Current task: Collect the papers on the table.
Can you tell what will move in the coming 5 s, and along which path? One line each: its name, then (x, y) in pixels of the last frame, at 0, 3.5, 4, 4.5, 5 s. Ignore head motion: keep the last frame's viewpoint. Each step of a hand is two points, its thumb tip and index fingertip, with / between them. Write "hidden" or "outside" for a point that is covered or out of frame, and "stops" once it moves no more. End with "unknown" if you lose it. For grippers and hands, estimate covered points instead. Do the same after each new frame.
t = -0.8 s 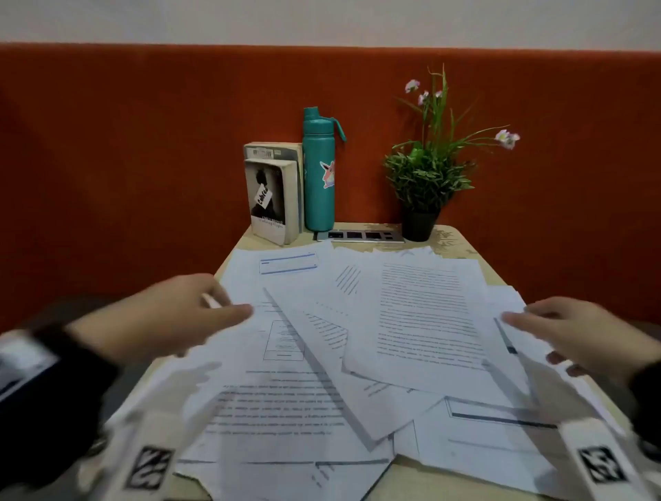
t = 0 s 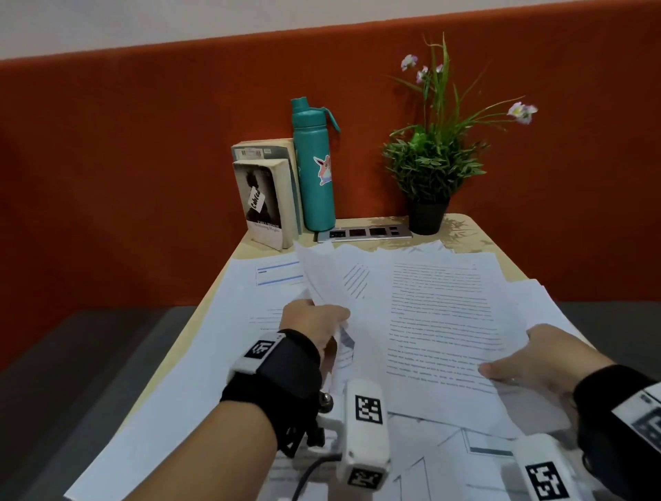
stack of printed papers: (439, 331) hidden hidden hidden (438, 279)
papers with box diagram and blue line: (253, 310) (253, 310) (253, 293) (253, 282) (252, 275)

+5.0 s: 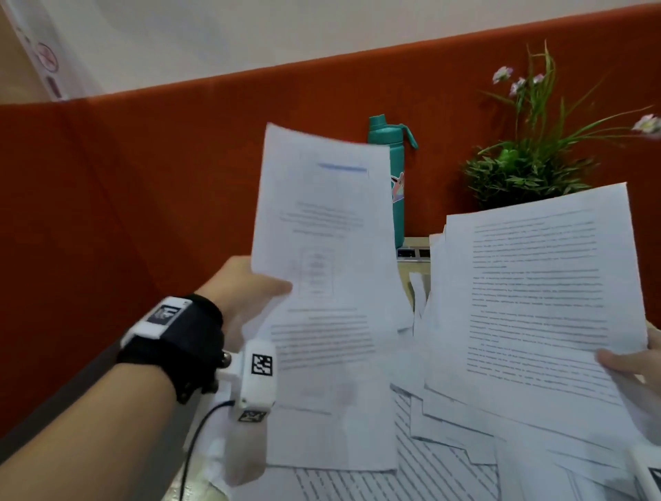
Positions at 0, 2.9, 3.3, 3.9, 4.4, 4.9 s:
stack of printed papers: (532, 315) hidden hidden hidden (447, 314) (348, 344)

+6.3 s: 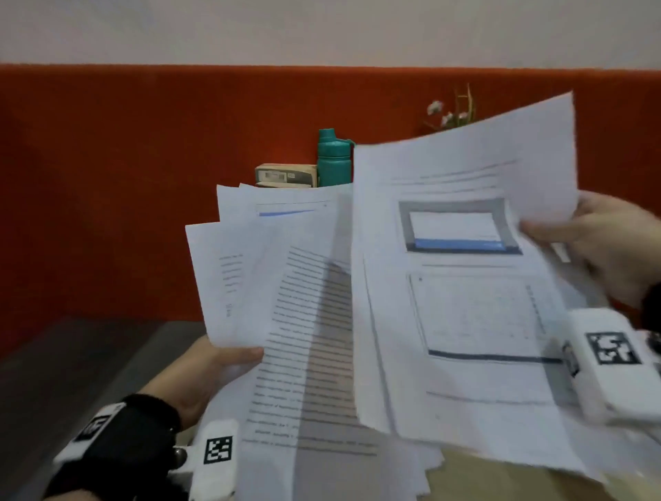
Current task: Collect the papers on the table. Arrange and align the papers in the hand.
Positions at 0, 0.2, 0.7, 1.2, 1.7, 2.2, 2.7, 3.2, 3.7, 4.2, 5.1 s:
stack of printed papers: (284, 346) (313, 348) (301, 347) (286, 346) (291, 345) (304, 347) (341, 350) (350, 300) (368, 168) (356, 195) (349, 233)
papers with blue-bar screenshot: (465, 284) (363, 352) hidden hidden hidden hidden hidden hidden hidden hidden hidden
papers with gray screenshot: (502, 308) (502, 308) (502, 308) (468, 344) (493, 337) (545, 234) hidden hidden hidden hidden hidden
left hand: (264, 359)/(277, 335) (267, 334)/(270, 317) (269, 368)/(270, 328) (260, 368)/(256, 334) (252, 357)/(259, 335) (274, 341)/(269, 313) (308, 324)/(308, 310) (303, 289)/(301, 267) (310, 146)/(269, 108) (292, 138)/(230, 118) (284, 202)/(291, 206)
right hand: (514, 222)/(508, 202) (414, 295)/(413, 276) (467, 334)/(524, 335) (473, 344)/(497, 342) (513, 333)/(524, 323) (565, 244)/(555, 237) (391, 344)/(392, 325) (394, 280)/(389, 263) (416, 170)/(423, 149) (429, 150)/(440, 138) (440, 214)/(428, 221)

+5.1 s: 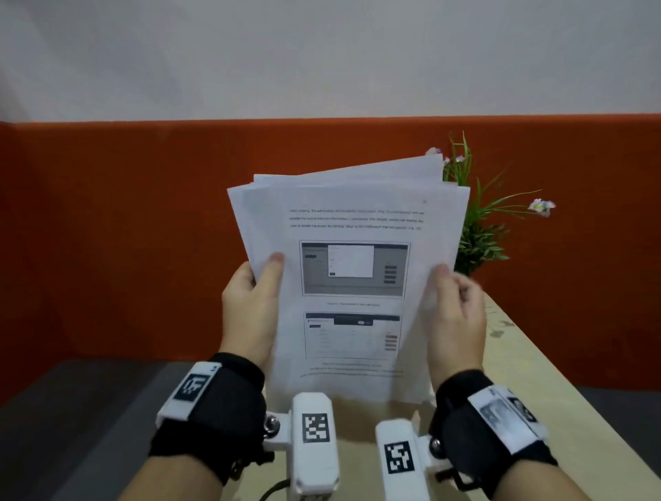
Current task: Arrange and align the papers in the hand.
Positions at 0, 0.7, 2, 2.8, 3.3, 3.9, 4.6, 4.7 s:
stack of printed papers: (349, 284) (337, 285) (372, 301) (383, 295) (375, 273) (367, 325) (390, 277) (387, 285)
left hand: (284, 254)/(291, 258) (289, 271)/(289, 269) (313, 225)/(244, 188) (386, 213)/(375, 211) (280, 230)/(279, 220) (286, 319)/(286, 305) (317, 241)/(282, 227) (317, 256)/(312, 248)
right hand: (439, 265)/(429, 270) (389, 296)/(392, 295) (427, 274)/(427, 258) (447, 272)/(488, 261) (467, 256)/(477, 241) (447, 308)/(447, 298) (440, 262)/(446, 243) (435, 271)/(440, 255)

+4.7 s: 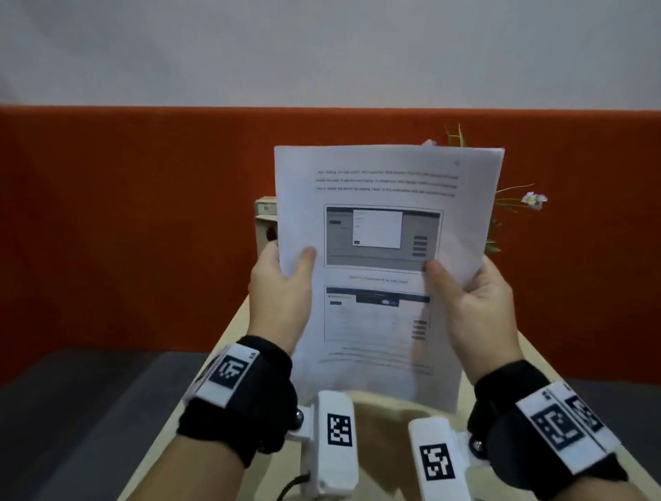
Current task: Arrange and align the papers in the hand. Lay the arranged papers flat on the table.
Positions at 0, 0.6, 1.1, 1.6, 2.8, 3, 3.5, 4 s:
stack of printed papers: (380, 274) (378, 295) (377, 299) (390, 255) outside outside stops
left hand: (311, 245)/(307, 237) (310, 258)/(301, 246) (299, 296)/(305, 289) (313, 212)/(311, 226) (281, 481)/(268, 448) (282, 491)/(268, 482) (330, 495)/(328, 413) outside
right hand: (428, 260)/(433, 244) (443, 255)/(445, 239) (441, 276)/(436, 263) (489, 207)/(491, 186) (512, 492)/outside outside (438, 495)/(450, 420) outside

